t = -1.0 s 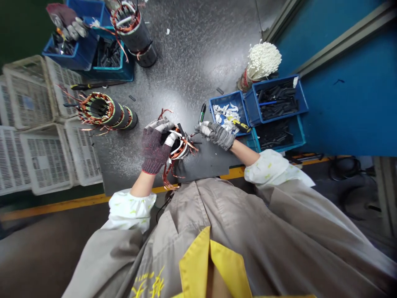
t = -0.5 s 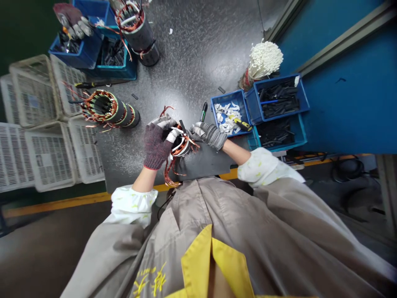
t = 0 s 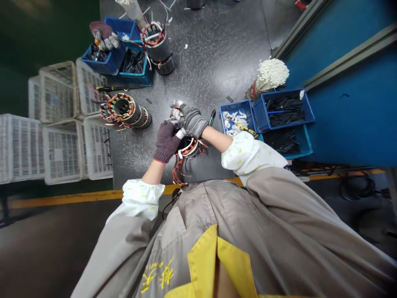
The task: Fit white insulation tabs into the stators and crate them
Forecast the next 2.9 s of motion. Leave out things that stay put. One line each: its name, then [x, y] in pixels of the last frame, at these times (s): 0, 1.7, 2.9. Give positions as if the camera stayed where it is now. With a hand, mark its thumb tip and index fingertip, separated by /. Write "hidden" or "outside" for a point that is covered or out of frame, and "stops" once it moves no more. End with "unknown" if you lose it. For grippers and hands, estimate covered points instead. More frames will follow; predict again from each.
left hand: [185, 130]/[182, 124] [172, 136]/[171, 135] [176, 135]/[176, 136]

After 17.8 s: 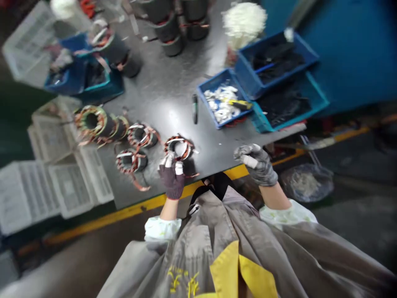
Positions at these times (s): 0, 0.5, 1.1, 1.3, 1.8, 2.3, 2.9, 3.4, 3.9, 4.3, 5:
copper-wound stator with red leads: [179, 150] [180, 149] [178, 150] [181, 149] [181, 149] [183, 147] [183, 147] [183, 147] [181, 148] [186, 146] [182, 149]
left hand: [177, 163]/[171, 154] [174, 164]/[177, 167] [166, 166]/[165, 164] [171, 156]/[171, 152] [172, 159]/[173, 157] [175, 156]/[176, 157] stops
right hand: [238, 157]/[243, 154] [166, 154]/[170, 150] [163, 150]/[173, 147] [162, 150]/[173, 148] [168, 161]/[170, 160] [162, 146]/[172, 144] [161, 140]/[171, 138] [161, 154]/[168, 150] [174, 159]/[177, 158] [179, 158]/[182, 156] [173, 141]/[177, 138]

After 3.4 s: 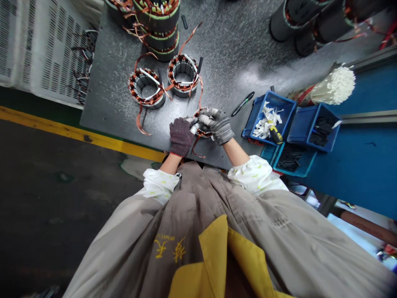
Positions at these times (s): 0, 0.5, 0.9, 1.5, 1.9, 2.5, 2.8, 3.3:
copper-wound stator with white sleeve: [146, 88] [146, 88] [146, 88] [146, 88] [146, 88] [133, 80] [116, 59] [115, 52]
copper-wound stator with black and white sleeves: [183, 74] [183, 74] [183, 74] [183, 74] [183, 74] [174, 85] [154, 78] [150, 64]
copper-wound stator with red leads: [205, 123] [203, 123] [203, 124] [212, 124] [213, 122] [154, 108] [106, 74] [106, 74]
right hand: [195, 113]/[199, 115] [197, 127]/[200, 129] [195, 129]/[202, 131] [214, 113]/[215, 113] [205, 118]/[201, 116] [160, 104]/[165, 92] [142, 99]/[146, 88] unknown

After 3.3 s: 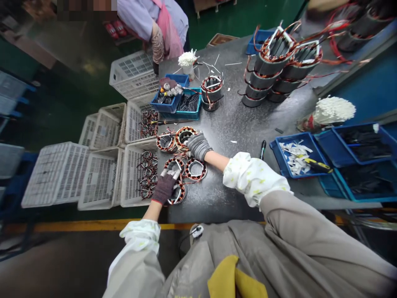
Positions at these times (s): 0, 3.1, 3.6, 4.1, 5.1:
copper-wound stator with white sleeve: [174, 169] [175, 161] stops
stack of grey stators with white sleeves: [265, 70] [220, 151] [238, 159] stops
left hand: [176, 184]/[178, 172] [262, 175]/[256, 164] [272, 182]/[271, 160] [262, 170]/[254, 151] [254, 164]/[236, 149]

